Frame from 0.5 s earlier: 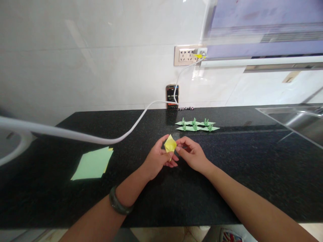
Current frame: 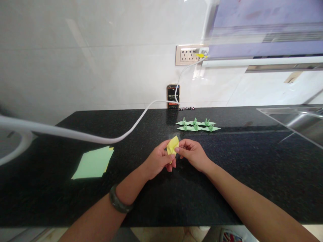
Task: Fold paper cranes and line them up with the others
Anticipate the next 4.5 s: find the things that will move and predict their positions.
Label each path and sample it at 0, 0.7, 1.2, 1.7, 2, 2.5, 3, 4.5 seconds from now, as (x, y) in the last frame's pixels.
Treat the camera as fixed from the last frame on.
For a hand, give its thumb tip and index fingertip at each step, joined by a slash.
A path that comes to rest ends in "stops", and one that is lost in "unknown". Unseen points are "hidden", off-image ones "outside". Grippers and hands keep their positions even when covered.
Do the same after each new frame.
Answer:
left hand: (176, 154)/(177, 143) (178, 155)/(176, 149) (179, 158)/(178, 150) (177, 153)/(176, 150) (177, 152)/(175, 148) (175, 155)/(178, 148) (176, 155)/(178, 149) (171, 146)/(176, 146)
right hand: (177, 149)/(177, 149) (177, 148)/(178, 149) (176, 150)/(178, 148) (176, 150)/(179, 150) (175, 153)/(173, 152) (172, 153)/(171, 156) (172, 153)/(173, 154) (176, 148)/(174, 147)

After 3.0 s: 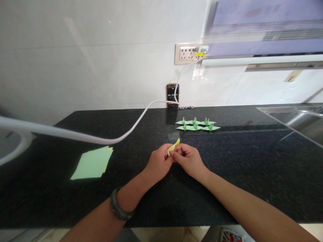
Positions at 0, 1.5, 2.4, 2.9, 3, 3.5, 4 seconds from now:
yellow origami paper: (173, 147) (171, 151) (173, 156) (171, 155) (171, 155) (172, 156) (174, 157)
left hand: (176, 155)/(177, 149) (171, 146)/(175, 146) (174, 151)/(177, 154) (174, 149)/(175, 152) (173, 149)/(175, 152) (174, 149)/(176, 153) (176, 152)/(179, 154)
right hand: (172, 153)/(173, 153) (176, 148)/(173, 147) (179, 144)/(174, 146) (176, 148)/(172, 146) (176, 149)/(172, 147) (176, 150)/(172, 149) (176, 148)/(174, 150)

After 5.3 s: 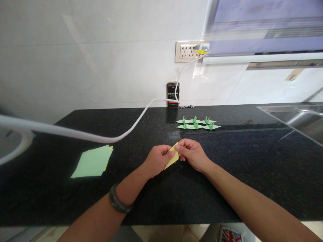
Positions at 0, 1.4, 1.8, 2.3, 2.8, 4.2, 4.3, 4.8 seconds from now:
left hand: (177, 153)/(178, 157) (178, 153)/(178, 151) (172, 145)/(177, 147) (172, 145)/(176, 148) (172, 146)/(174, 148) (174, 150)/(176, 153) stops
right hand: (176, 147)/(177, 150) (180, 144)/(177, 143) (177, 147)/(177, 147) (177, 147)/(174, 148) stops

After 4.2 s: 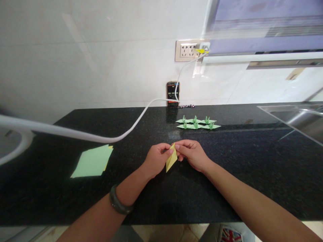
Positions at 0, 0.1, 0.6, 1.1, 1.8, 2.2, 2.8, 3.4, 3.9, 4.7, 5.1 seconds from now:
right hand: (176, 147)/(173, 147) (176, 147)/(172, 147) (176, 148)/(174, 148) (176, 149)/(176, 148) (180, 143)/(176, 146) (176, 147)/(172, 147) (175, 149)/(174, 149) (176, 149)/(175, 149) (175, 148)/(175, 149) (180, 141)/(181, 146) (177, 144)/(178, 149)

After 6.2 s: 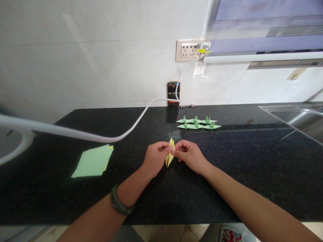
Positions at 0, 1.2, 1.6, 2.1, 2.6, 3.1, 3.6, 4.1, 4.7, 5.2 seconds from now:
yellow origami paper: (170, 153) (174, 150) (177, 149) (179, 149) (179, 150) (177, 154) (177, 152) (174, 147) (173, 151) (174, 150)
left hand: (173, 147)/(174, 147) (178, 152)/(173, 143) (180, 155)/(174, 143) (179, 157)/(175, 142) (180, 157)/(176, 144) (181, 158)/(176, 145) (181, 157)/(176, 143) (177, 149)/(174, 140) (175, 149)/(175, 149) (178, 152)/(177, 153)
right hand: (172, 152)/(175, 151) (183, 139)/(181, 142) (173, 154)/(173, 150) (173, 153)/(175, 152) (174, 155)/(174, 153) (177, 146)/(177, 150) (186, 136)/(177, 145) (178, 147)/(179, 150) (178, 145)/(177, 145) (178, 144)/(178, 148)

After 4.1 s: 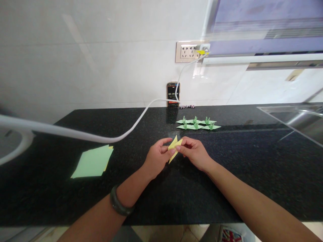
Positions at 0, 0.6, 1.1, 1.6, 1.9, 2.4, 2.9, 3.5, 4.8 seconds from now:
left hand: (176, 150)/(173, 140) (174, 149)/(175, 149) (178, 153)/(177, 154) (179, 155)/(178, 157) (178, 155)/(178, 157) (178, 153)/(178, 156) (176, 154)/(174, 161) (173, 147)/(175, 153) (173, 148)/(171, 151)
right hand: (178, 148)/(179, 150) (177, 146)/(177, 146) (178, 144)/(178, 148) (177, 145)/(179, 150) (179, 142)/(183, 149) (181, 140)/(184, 147) (176, 150)/(179, 153) (182, 140)/(187, 146) (175, 151)/(179, 154)

